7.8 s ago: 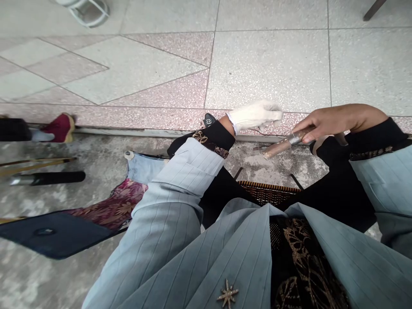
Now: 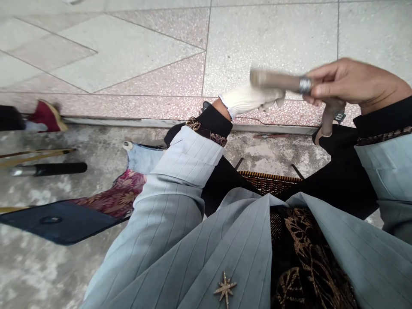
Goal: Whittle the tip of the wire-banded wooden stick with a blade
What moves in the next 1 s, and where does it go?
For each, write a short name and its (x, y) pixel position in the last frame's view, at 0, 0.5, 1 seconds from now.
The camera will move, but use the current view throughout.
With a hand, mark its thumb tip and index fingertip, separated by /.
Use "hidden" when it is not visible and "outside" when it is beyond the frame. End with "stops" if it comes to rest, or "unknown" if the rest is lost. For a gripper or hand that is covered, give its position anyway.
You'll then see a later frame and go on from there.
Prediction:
wire-banded wooden stick: (305, 85) (299, 79) (310, 75)
left hand: (284, 96)/(281, 104) (284, 108)/(279, 114) unknown

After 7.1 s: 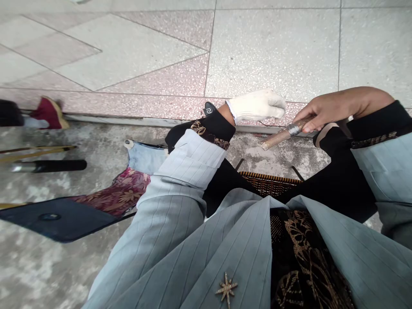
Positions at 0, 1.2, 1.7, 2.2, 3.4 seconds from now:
wire-banded wooden stick: (294, 130) (297, 105) (296, 109) (314, 67) (314, 61)
left hand: (280, 116)/(281, 119) (277, 103)/(274, 109) (278, 110)/(276, 115) (288, 93)/(284, 106) (288, 95)/(283, 106)
right hand: (295, 126)/(297, 126) (299, 114)/(303, 112) (297, 114)/(299, 113) (312, 83)/(309, 82) (313, 78)/(313, 81)

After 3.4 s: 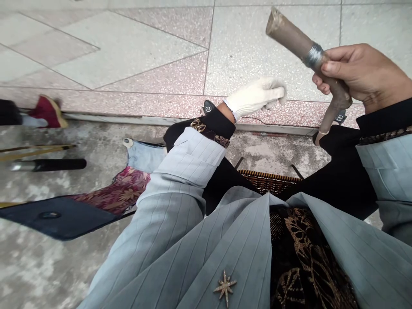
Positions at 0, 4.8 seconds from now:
wire-banded wooden stick: (315, 58) (295, 122)
right hand: (314, 75)/(314, 78) (300, 126)/(297, 126)

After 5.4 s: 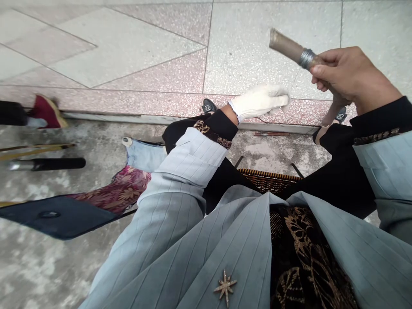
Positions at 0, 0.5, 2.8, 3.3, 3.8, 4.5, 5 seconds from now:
wire-banded wooden stick: (307, 59) (293, 124) (297, 103) (295, 68) (295, 86) (289, 114) (304, 60)
right hand: (305, 77)/(310, 77) (299, 121)/(298, 121) (302, 110)/(291, 104) (301, 80)/(300, 79) (298, 101)/(288, 98) (292, 120)/(294, 119) (300, 74)/(309, 81)

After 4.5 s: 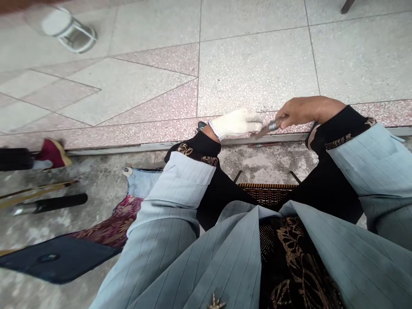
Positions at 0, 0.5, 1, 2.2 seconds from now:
wire-banded wooden stick: (273, 125) (270, 82) (276, 130) (263, 92)
left hand: (261, 128)/(258, 133) (272, 114)/(267, 123) (263, 126)/(261, 131) (256, 109)/(254, 118)
right hand: (276, 131)/(278, 130) (268, 94)/(280, 97) (282, 131)/(280, 129) (267, 110)/(266, 108)

